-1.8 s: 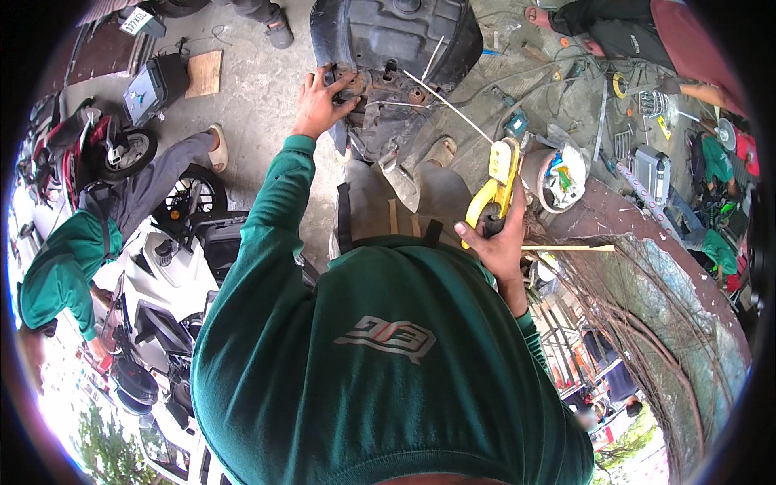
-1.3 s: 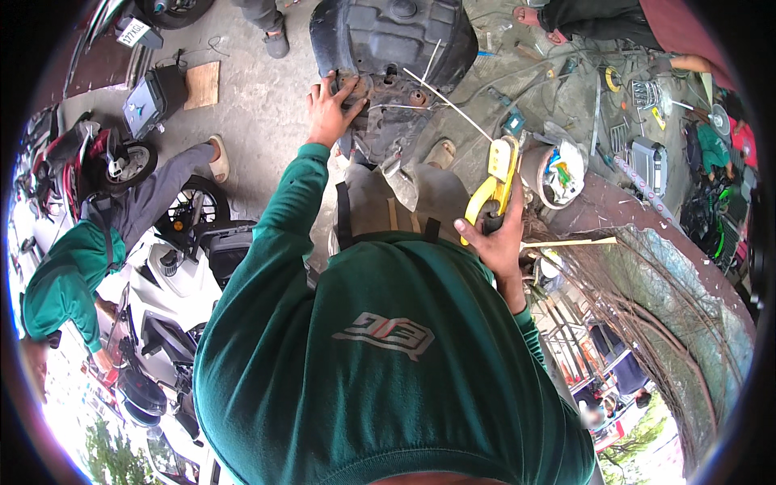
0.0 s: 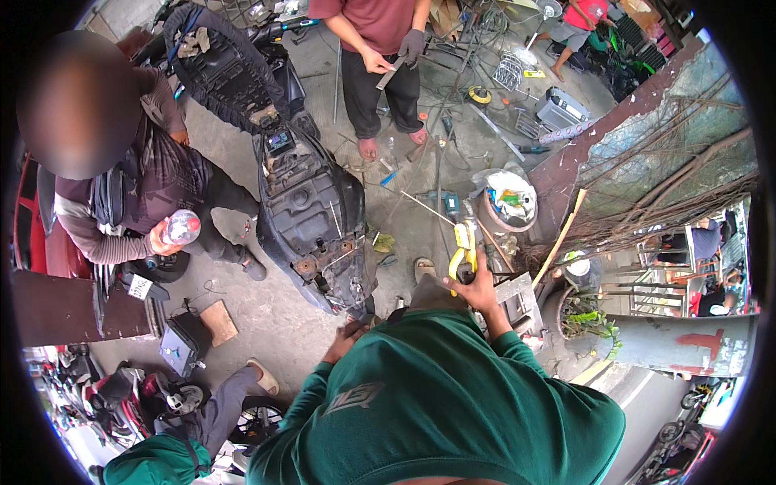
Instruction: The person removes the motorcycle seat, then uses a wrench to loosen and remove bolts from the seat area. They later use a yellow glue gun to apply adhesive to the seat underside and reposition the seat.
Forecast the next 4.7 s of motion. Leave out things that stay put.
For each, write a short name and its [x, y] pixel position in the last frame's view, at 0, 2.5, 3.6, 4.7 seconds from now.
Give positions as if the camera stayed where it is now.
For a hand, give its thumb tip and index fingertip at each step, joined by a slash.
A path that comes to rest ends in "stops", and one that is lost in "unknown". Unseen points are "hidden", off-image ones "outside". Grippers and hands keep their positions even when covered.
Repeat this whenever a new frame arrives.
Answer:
yellow electrode holder with welding rod: [464, 251] [497, 201] [505, 254] [443, 246]
left hand: [363, 331]/[364, 323] outside outside [286, 418]/[302, 315]
right hand: [446, 281]/[475, 246] [487, 205]/[493, 200] [486, 255]/[503, 254] [430, 285]/[443, 238]

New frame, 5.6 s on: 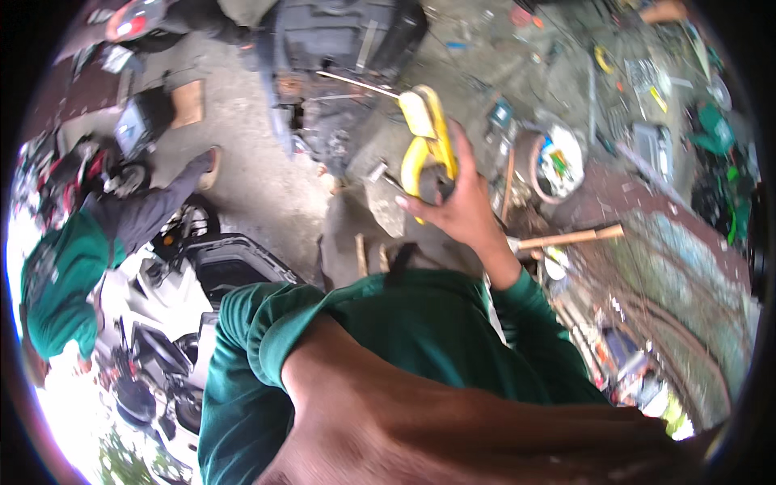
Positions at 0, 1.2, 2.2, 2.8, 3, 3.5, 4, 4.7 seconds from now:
yellow electrode holder with welding rod: [427, 143] [419, 205] [338, 258] [367, 182] [377, 170] [399, 150] [425, 114] [433, 94]
left hand: outside/[553, 162] [388, 228]/[409, 209] [278, 213]/[298, 220] [339, 199]/[379, 185] [352, 187]/[391, 174] [380, 172]/[411, 156] [417, 137]/[433, 121] [429, 119]/[440, 106]
right hand: [403, 197]/[456, 115] [385, 258]/[441, 193] [296, 288]/[367, 251] [328, 230]/[393, 163] [342, 219]/[399, 149] [370, 204]/[419, 127] [422, 173]/[439, 90] [438, 146]/[437, 70]

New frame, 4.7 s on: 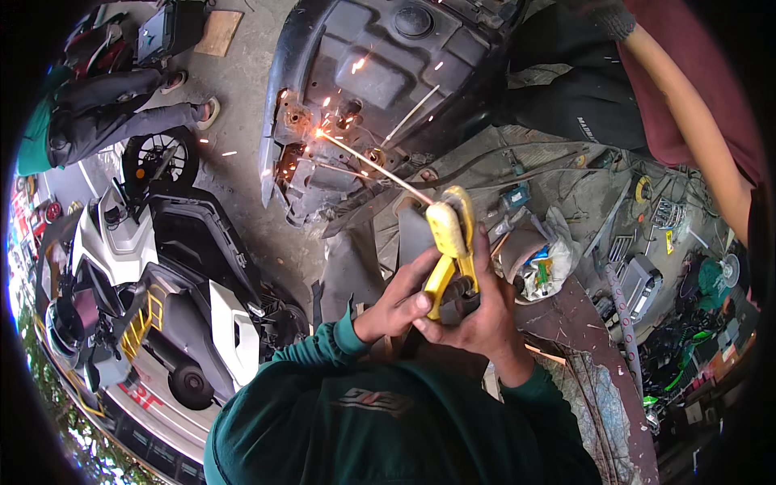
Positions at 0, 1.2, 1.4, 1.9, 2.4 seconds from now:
yellow electrode holder with welding rod: [451, 249] [488, 364] [493, 346] [489, 337] [479, 336]
left hand: [425, 302]/[453, 248] [321, 151]/[338, 101] unknown
right hand: [419, 320]/[475, 223] [459, 357]/[482, 361] [480, 333]/[490, 341] [490, 327]/[484, 332] [487, 329]/[477, 328]

